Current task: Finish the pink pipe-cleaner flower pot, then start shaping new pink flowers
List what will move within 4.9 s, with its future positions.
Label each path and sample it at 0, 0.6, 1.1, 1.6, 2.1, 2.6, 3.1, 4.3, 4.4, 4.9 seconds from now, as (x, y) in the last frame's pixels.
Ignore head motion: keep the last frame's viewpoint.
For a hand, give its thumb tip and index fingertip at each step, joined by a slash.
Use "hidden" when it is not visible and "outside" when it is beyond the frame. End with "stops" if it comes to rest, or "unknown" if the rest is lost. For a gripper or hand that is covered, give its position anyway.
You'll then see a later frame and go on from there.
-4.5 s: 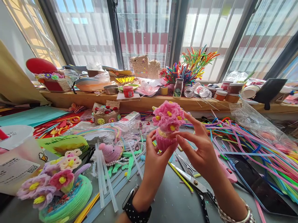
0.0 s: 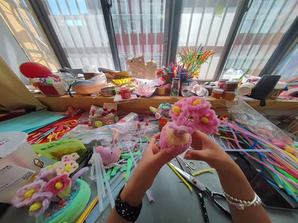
pink pipe-cleaner flower pot: (184, 126) (178, 125) (174, 127) (170, 126) (169, 127) (168, 127) (173, 124) (168, 122) stops
left hand: (175, 147)/(170, 132) (176, 149)/(167, 129) (176, 147)/(165, 128) (174, 144)/(159, 129) (175, 144)/(159, 129) (175, 144)/(158, 129) (172, 146)/(164, 126) (154, 136)/(162, 126) (153, 135)/(162, 126) (163, 140)/(159, 126)
right hand: (183, 156)/(175, 134) (176, 154)/(170, 131) (182, 135)/(184, 125) (186, 137)/(179, 134) (180, 148)/(165, 135) (179, 151)/(163, 139) (186, 136)/(182, 127) (180, 142)/(180, 124) (175, 144)/(177, 121) (166, 149)/(162, 128)

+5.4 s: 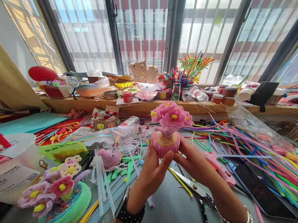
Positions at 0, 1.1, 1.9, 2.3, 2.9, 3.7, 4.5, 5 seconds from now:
pink pipe-cleaner flower pot: (169, 130) (160, 142) (167, 170) (164, 171) (164, 173) (151, 123) (148, 119) (150, 124)
left hand: (171, 149)/(161, 132) (161, 163)/(160, 141) (159, 184)/(167, 160) (160, 183)/(166, 161) (162, 186)/(169, 161) (157, 131)/(154, 129) (153, 122)/(151, 121) (154, 127)/(153, 127)
right hand: (167, 154)/(164, 132) (199, 134)/(196, 123) (169, 150)/(160, 145) (162, 149)/(156, 145) (160, 152)/(154, 155) (194, 131)/(190, 129) (202, 129)/(197, 128) (205, 129)/(202, 125)

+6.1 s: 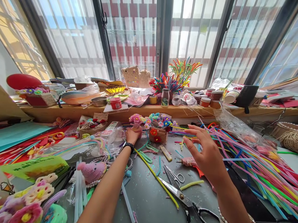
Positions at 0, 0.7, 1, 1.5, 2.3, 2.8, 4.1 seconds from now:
translucent hot glue stick: (126, 198) (126, 198) (126, 198) (126, 198) (126, 192) (121, 191) (117, 167)
right hand: (185, 138)/(184, 133) (183, 140)/(181, 134) (184, 139)/(182, 133) (189, 140)/(185, 134) (185, 143)/(182, 141) (186, 143)/(183, 142) (182, 145)/(179, 144)

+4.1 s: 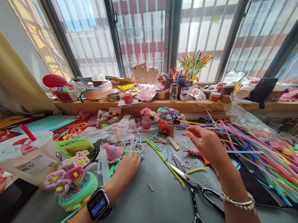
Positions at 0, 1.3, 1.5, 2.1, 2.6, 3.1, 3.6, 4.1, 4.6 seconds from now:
left hand: (134, 162)/(138, 162) (134, 160)/(137, 161) (134, 159)/(138, 160) (134, 160)/(137, 160) (133, 160)/(137, 159) (130, 164)/(128, 162) (121, 157)/(123, 159) (117, 173)/(121, 168) (122, 172)/(119, 172)
right hand: (189, 133)/(186, 133) (196, 126)/(193, 128) (196, 128)/(192, 127) (193, 128)/(191, 129) (194, 129)/(191, 129) (195, 129)/(192, 128) (196, 129)/(193, 127) (198, 128)/(194, 127) (192, 134)/(189, 135)

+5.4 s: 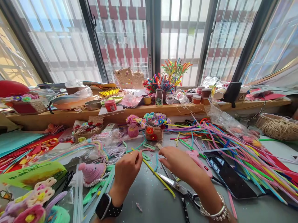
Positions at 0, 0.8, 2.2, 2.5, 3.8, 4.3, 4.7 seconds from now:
bunch of long pink pipe cleaners: hidden (243, 148) (237, 137) (246, 126) hidden hidden hidden
left hand: (140, 152)/(137, 161) (140, 154)/(141, 157) (143, 154)/(142, 158) (144, 154)/(143, 158) (146, 155)/(145, 163) (145, 156)/(145, 163) (147, 157)/(150, 159)
right hand: (161, 161)/(159, 160) (256, 159)/(250, 158) (259, 143)/(256, 148) (276, 131)/(270, 134) unknown

